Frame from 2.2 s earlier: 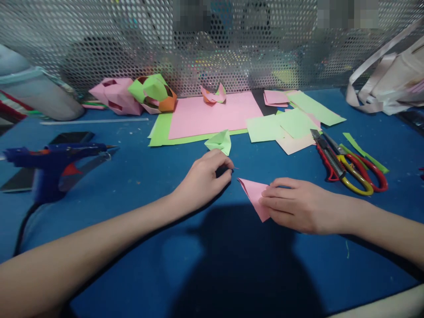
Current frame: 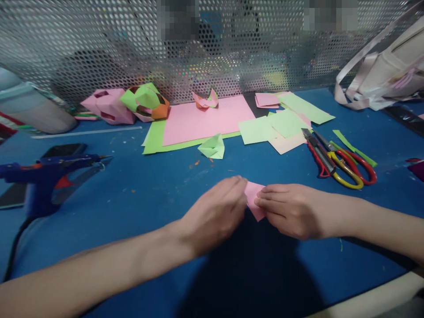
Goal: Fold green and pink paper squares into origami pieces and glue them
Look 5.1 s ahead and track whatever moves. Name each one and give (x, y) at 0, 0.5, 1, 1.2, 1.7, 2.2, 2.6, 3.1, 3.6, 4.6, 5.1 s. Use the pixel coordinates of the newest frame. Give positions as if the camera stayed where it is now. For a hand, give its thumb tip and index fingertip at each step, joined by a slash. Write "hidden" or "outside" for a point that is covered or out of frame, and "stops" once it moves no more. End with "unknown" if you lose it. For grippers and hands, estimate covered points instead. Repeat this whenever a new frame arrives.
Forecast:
pink origami paper square: (256, 198) (254, 194) (261, 196) (258, 203) (262, 196) (259, 199) (260, 196) (254, 196) (259, 197) (257, 192) (259, 186)
left hand: (241, 204)/(244, 201) (251, 222)/(264, 212) (255, 223)/(261, 219) (256, 221)/(266, 213) (248, 223)/(261, 217) (255, 217)/(256, 220) (246, 216)/(245, 203) (249, 216)/(249, 197) (239, 198)/(235, 193) (246, 202)/(251, 185) (248, 184)/(237, 148)

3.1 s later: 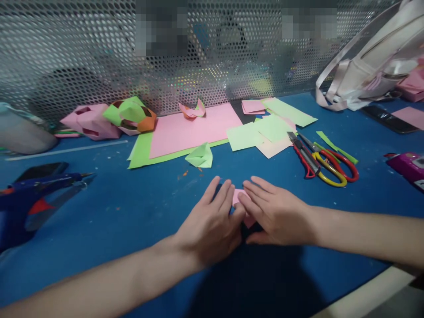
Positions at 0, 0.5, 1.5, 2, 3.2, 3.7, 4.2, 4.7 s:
pink origami paper square: (244, 203) (249, 204) (246, 199) (246, 193) (253, 207) (254, 214) stops
left hand: (239, 224)/(239, 204) (228, 207)/(224, 202) (236, 210)/(239, 193) (235, 192)/(222, 157) (232, 204)/(247, 177) (233, 211)/(245, 215) (227, 214)/(240, 219) (227, 212)/(234, 218)
right hand: (244, 241)/(239, 197) (278, 246)/(275, 198) (261, 204)/(256, 191) (262, 187)/(263, 191) (263, 194)/(260, 192) (263, 203)/(257, 203) (268, 207)/(260, 210) (269, 213)/(265, 214)

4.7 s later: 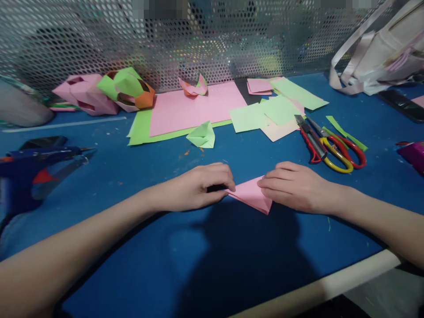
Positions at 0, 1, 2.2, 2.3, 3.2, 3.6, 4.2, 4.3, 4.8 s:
pink origami paper square: (254, 193) (255, 193) (256, 192) (257, 188) (256, 192) (255, 189) (248, 188) (245, 188) (259, 191)
left hand: (229, 190)/(235, 196) (225, 189)/(232, 194) (233, 199)/(250, 195) (248, 222)/(267, 203) (253, 217)/(246, 192) (268, 252)/(261, 210) (271, 260)/(266, 211) (270, 259)/(260, 219) (271, 264)/(266, 212)
right hand: (271, 193)/(266, 195) (269, 199)/(267, 199) (271, 201)/(268, 203) (272, 201)/(271, 205) (273, 203)/(271, 206) (272, 202)/(267, 206) (263, 202)/(250, 197) (255, 208)/(239, 192) (290, 188)/(281, 176)

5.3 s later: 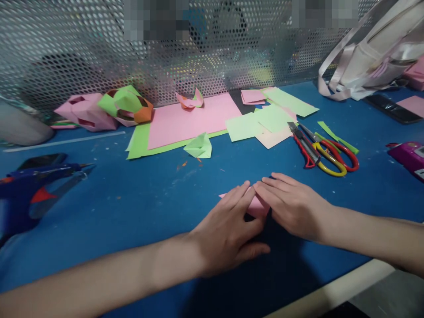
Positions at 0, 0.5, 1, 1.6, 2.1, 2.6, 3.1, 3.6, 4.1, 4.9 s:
pink origami paper square: (256, 204) (256, 199) (257, 199) (256, 202) (256, 194) (250, 185) (252, 188) (253, 187) (257, 195) (258, 198)
left hand: (268, 250)/(262, 220) (255, 250)/(241, 204) (243, 209)/(236, 194) (245, 199)/(247, 201) (243, 197)/(246, 182) (237, 180)/(224, 150) (243, 192)/(231, 150) (237, 195)/(244, 156) (233, 196)/(249, 164) (234, 201)/(246, 206)
right hand: (270, 203)/(255, 189) (282, 193)/(272, 184) (279, 191)/(268, 175) (262, 198)/(248, 185) (271, 183)/(264, 182) (269, 180)/(267, 178) (266, 176)/(271, 175) (270, 177)/(264, 175) (265, 180)/(259, 184) (264, 184)/(254, 183)

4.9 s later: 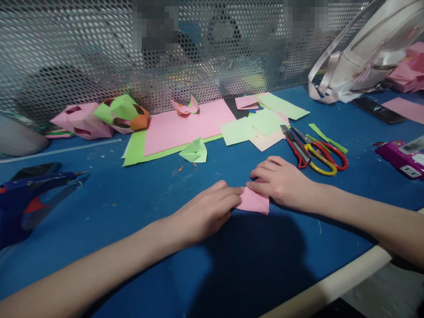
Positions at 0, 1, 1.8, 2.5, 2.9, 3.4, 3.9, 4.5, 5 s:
pink origami paper square: (253, 200) (245, 179) (241, 192) (243, 194) (240, 192) (239, 192) (244, 201) (248, 210) (247, 214)
left hand: (229, 203)/(241, 208) (228, 182)/(227, 186) (233, 178)/(238, 173) (236, 192)/(239, 180) (237, 190)/(232, 175) (238, 191)/(240, 177) (236, 188)/(248, 181) (245, 198)/(250, 208) (248, 200)/(249, 206)
right hand: (258, 185)/(249, 185) (263, 165)/(259, 148) (259, 184)/(255, 147) (259, 182)/(254, 156) (258, 183)/(254, 157) (257, 185)/(252, 159) (257, 183)/(252, 162) (254, 192)/(248, 197) (250, 209)/(246, 201)

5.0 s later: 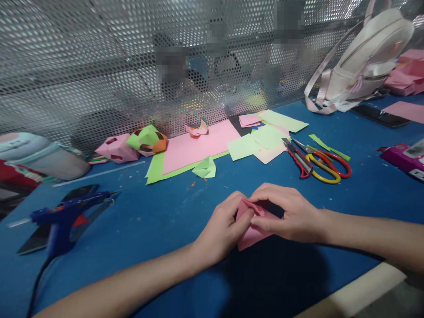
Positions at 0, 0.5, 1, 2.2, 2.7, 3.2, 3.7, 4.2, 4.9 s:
left hand: (253, 209)/(254, 216) (248, 200)/(251, 209) (248, 203)/(250, 208) (246, 215)/(251, 218) (243, 214)/(247, 210) (241, 219)/(250, 211) (248, 212)/(250, 211) (247, 211)/(248, 208) (250, 205)/(246, 209)
right hand: (254, 218)/(250, 210) (257, 205)/(259, 209) (256, 207)/(260, 209) (259, 209)/(250, 213) (263, 209)/(251, 214) (265, 213)/(253, 218) (264, 219)/(255, 223) (258, 210)/(250, 205) (255, 209)/(250, 202)

